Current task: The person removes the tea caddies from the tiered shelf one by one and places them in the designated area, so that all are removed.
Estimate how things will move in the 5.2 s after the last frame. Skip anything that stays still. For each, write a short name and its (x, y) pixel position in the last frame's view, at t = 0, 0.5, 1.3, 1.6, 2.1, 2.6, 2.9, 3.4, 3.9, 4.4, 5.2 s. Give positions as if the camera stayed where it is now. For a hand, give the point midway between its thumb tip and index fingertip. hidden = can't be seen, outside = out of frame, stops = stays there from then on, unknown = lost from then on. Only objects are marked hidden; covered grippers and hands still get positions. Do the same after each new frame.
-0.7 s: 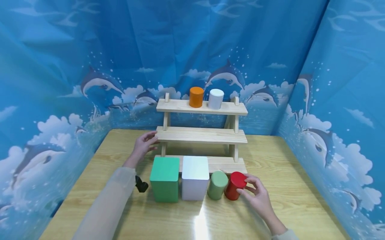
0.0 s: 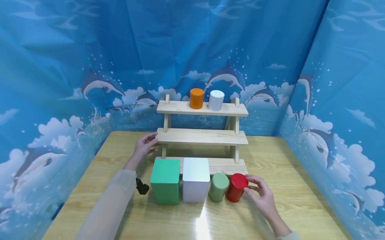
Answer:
right hand: (246, 184) (250, 173) (243, 148) (241, 140) (237, 128) (233, 118) (229, 112) (224, 103) (220, 98) (216, 97) (220, 97)

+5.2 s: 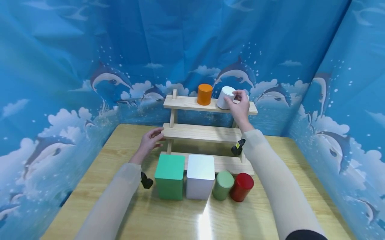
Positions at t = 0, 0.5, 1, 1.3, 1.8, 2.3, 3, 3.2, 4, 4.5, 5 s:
white cylindrical tea caddy: (226, 98) (227, 102) (225, 109) (226, 112) (230, 120) (233, 128) (244, 139) (247, 143) (267, 162) (275, 175) (267, 187)
right hand: (229, 94) (231, 99) (230, 106) (233, 109) (236, 118) (240, 127) (253, 140) (256, 144) (276, 165) (283, 179) (275, 190)

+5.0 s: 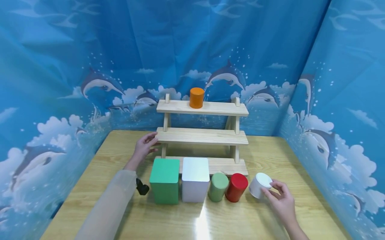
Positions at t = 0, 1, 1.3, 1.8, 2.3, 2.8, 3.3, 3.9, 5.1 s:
white cylindrical tea caddy: (260, 185) (251, 190) stops
right hand: (268, 188) (257, 193) (258, 192) (262, 184) (259, 175) (257, 159) (248, 144) (236, 129) (214, 105)

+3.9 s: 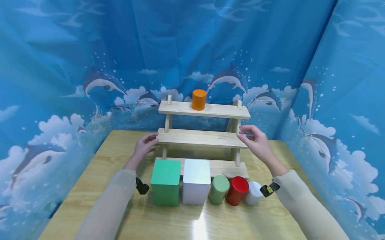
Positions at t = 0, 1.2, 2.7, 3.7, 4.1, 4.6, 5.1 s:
orange cylindrical tea caddy: (199, 100) (199, 100) (199, 100) (203, 102) (206, 105) (209, 109) (220, 117)
right hand: (239, 132) (216, 108) (200, 97) (206, 97) (209, 100) (214, 105) (225, 112)

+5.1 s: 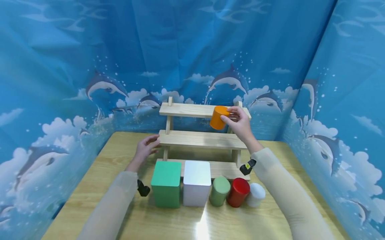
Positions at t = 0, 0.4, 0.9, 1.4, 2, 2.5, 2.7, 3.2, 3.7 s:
orange cylindrical tea caddy: (220, 118) (225, 126) (237, 134) (249, 145) (260, 158) (269, 170) (273, 174) (274, 185) (271, 193)
right hand: (225, 113) (231, 121) (243, 131) (255, 143) (268, 158) (277, 171) (282, 176) (281, 188) (276, 194)

